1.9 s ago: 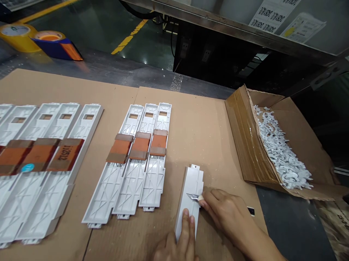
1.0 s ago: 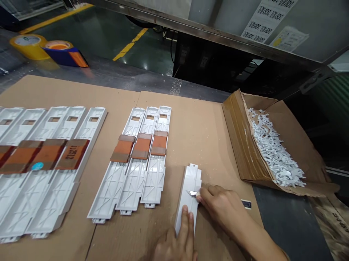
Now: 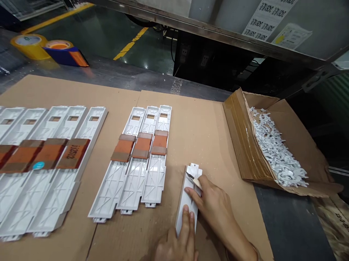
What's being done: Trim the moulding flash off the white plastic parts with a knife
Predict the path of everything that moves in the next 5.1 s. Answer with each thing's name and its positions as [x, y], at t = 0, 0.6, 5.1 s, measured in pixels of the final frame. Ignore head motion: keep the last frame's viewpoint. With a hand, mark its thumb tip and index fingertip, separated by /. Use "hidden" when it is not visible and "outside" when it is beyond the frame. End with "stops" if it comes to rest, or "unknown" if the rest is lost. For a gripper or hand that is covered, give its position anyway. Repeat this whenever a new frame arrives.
craft knife with cream and black handle: [210, 194] [217, 205] outside
long white ribbed plastic part: [188, 207] [189, 207] outside
left hand: [186, 242]/[191, 215] [185, 240]/[191, 215] outside/[89, 238]
right hand: [191, 187]/[198, 190] [202, 198]/[203, 201] [203, 246]/[201, 222]

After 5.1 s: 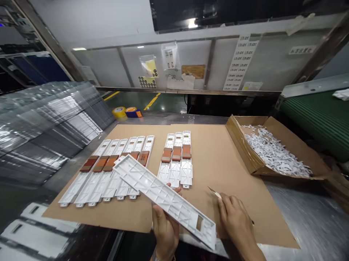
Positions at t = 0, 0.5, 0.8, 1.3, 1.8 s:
craft knife with cream and black handle: [229, 204] [212, 191] hidden hidden hidden
long white ribbed plastic part: [164, 199] [135, 210] [145, 190] [156, 167] hidden
orange block with brown taped ends: [167, 155] [167, 155] [166, 153] [169, 154] [157, 168]
right hand: [221, 201]/[220, 196] [174, 181]/[163, 179] [165, 162]/[161, 144] [166, 156]/[168, 153] [161, 174]/[152, 150]

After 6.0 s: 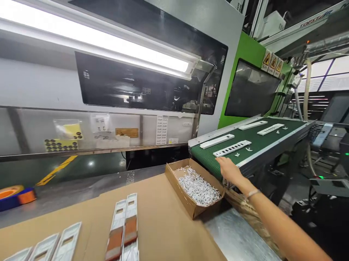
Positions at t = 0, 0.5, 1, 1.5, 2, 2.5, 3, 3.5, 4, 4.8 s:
craft knife with cream and black handle: hidden hidden outside [194, 240] [183, 238] [178, 239] [177, 239] [177, 237] [176, 230] [161, 220]
white plastic part with many cutouts: [232, 149] [222, 150] [151, 260] outside outside outside outside outside outside outside
right hand: [216, 166]/[214, 161] [206, 161]/[202, 158] unknown

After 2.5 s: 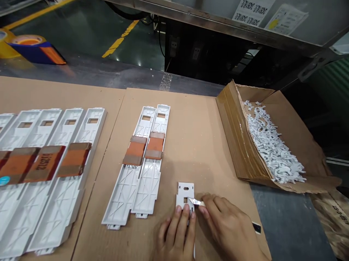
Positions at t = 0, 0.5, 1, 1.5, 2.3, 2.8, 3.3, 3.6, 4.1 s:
craft knife with cream and black handle: [221, 212] [218, 210] [220, 208] [218, 191] [199, 166] [239, 194] [242, 216] [244, 232] [221, 205]
white plastic part with many cutouts: [185, 221] [185, 221] [185, 221] [185, 222] [185, 219] [185, 221] [210, 219] [183, 214] [185, 207]
left hand: [186, 233]/[195, 213] [187, 234]/[195, 214] [186, 234]/[195, 213] [187, 234]/[196, 214] [187, 233]/[195, 214] [197, 252]/[204, 238] [183, 252]/[195, 225] [177, 250]/[186, 227] [196, 238]/[190, 224]
right hand: [205, 205]/[204, 206] [203, 204]/[204, 208] [201, 202]/[205, 208] [197, 192]/[206, 195] [193, 179]/[199, 183] [227, 193]/[221, 190] unknown

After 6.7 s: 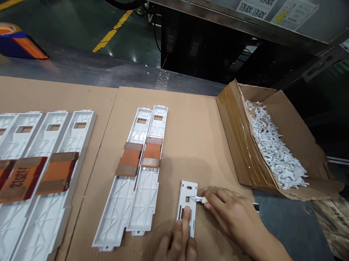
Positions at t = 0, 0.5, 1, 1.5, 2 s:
left hand: [188, 241]/[191, 241] [188, 241]/[190, 241] [188, 242]/[190, 239] [189, 246]/[191, 240] [187, 248]/[190, 240]
right hand: [208, 201]/[205, 200] [206, 199]/[202, 197] [207, 198]/[201, 195] [207, 199]/[202, 195] [209, 198]/[198, 191]

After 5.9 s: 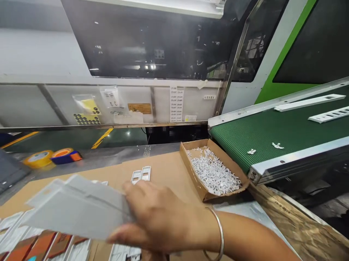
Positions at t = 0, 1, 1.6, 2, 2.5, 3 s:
long white plastic part with square hole: [93, 210] outside outside outside outside outside
left hand: [148, 225]/[158, 210] outside outside outside outside outside/[110, 250]
right hand: [110, 239]/[124, 197] outside outside outside outside outside

